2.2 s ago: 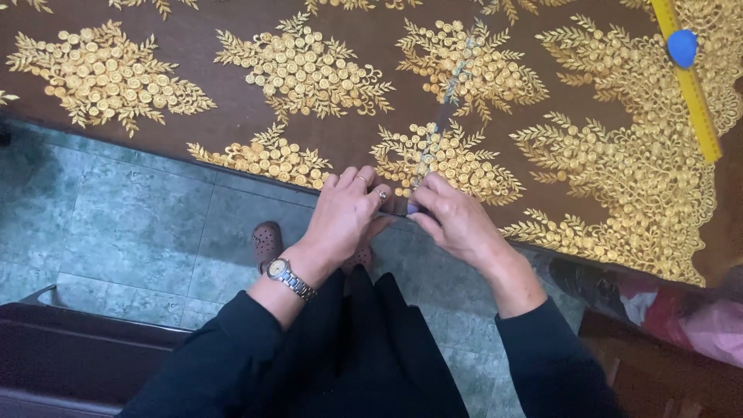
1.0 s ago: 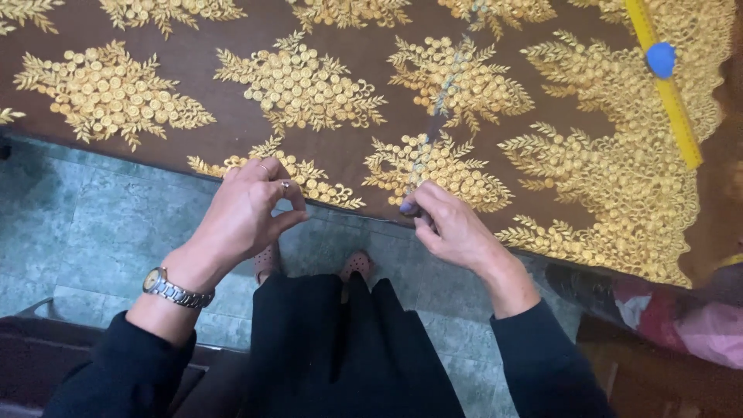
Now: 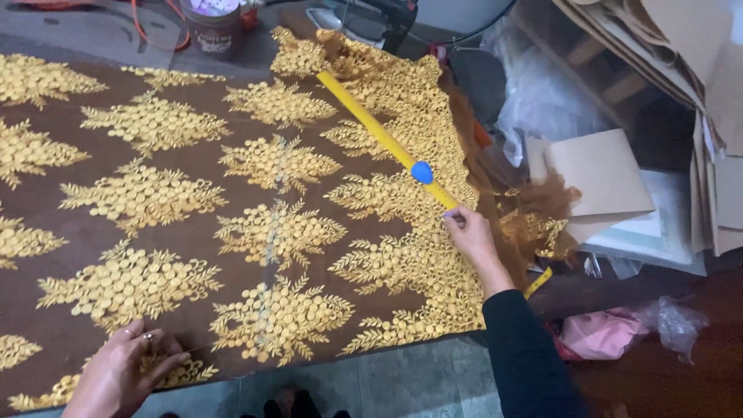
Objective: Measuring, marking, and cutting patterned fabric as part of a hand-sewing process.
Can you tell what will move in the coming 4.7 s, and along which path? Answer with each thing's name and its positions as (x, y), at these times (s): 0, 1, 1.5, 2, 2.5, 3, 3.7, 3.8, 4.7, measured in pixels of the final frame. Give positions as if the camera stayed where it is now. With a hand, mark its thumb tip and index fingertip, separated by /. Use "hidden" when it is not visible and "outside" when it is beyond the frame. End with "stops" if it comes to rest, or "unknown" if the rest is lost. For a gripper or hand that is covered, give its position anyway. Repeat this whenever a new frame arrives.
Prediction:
large black tailor's scissors: hidden hidden hidden hidden hidden hidden (522, 214) (522, 214) (503, 214)
brown and gold lace scrap: (537, 218) (537, 218) (537, 218) (537, 218) (537, 218) (536, 205) (497, 209) (476, 213) (479, 216)
left hand: (156, 338)/(152, 330) (184, 348)/(182, 343) (207, 343)/(196, 333) (188, 324)/(193, 313) (321, 286)/(317, 279) (501, 253)/(499, 222) (477, 266)/(491, 233) (464, 265)/(473, 246) (466, 262)/(481, 257)
right hand: (447, 220)/(444, 220) (381, 232)/(380, 229) (336, 236)/(341, 240) (371, 249)/(370, 249) (546, 246)/(549, 242) (527, 219)/(525, 214) (501, 254)/(489, 252) (513, 246)/(502, 242) (508, 229)/(508, 224)

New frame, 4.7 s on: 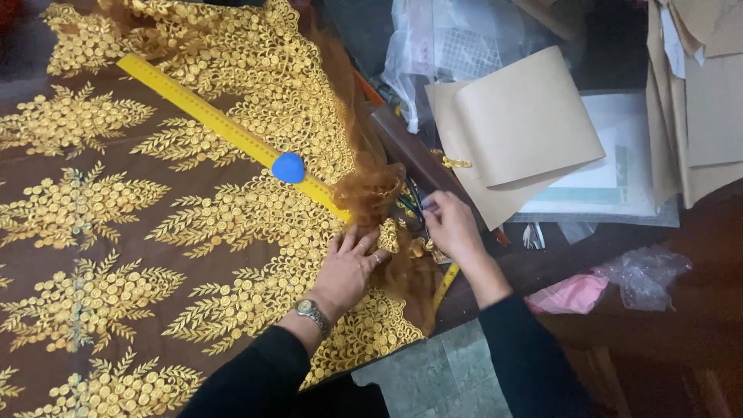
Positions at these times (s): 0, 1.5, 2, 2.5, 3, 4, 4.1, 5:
large black tailor's scissors: (412, 200) (472, 171) (473, 154) (420, 210) (166, 365) outside outside (252, 412)
left hand: (366, 273)/(387, 260) (379, 277)/(399, 251) (414, 248)/(412, 248) (214, 315)/(212, 304) outside outside outside outside
right hand: (421, 217)/(421, 210) (477, 215)/(488, 190) (449, 202)/(459, 187) (388, 214)/(398, 222) (172, 384)/(184, 381) outside outside outside/(260, 407)

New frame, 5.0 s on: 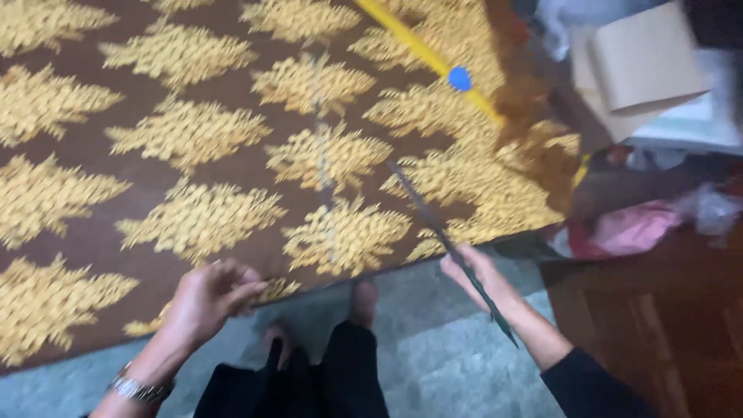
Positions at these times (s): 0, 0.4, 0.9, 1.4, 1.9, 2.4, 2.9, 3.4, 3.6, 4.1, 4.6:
large black tailor's scissors: (450, 250) (575, 134) (565, 156) (558, 164) hidden hidden hidden hidden hidden hidden hidden
sewing needle with thread: hidden hidden hidden hidden (265, 164) outside hidden hidden hidden hidden hidden
left hand: (266, 292)/(261, 288) (278, 239)/(280, 239) (362, 169)/(365, 165) (374, 157)/(368, 147) (275, 173)/(270, 176) outside outside unknown
right hand: (444, 264)/(442, 256) (561, 157)/(578, 154) (566, 173)/(574, 161) (558, 188)/(563, 163) (312, 166)/(299, 154) outside unknown

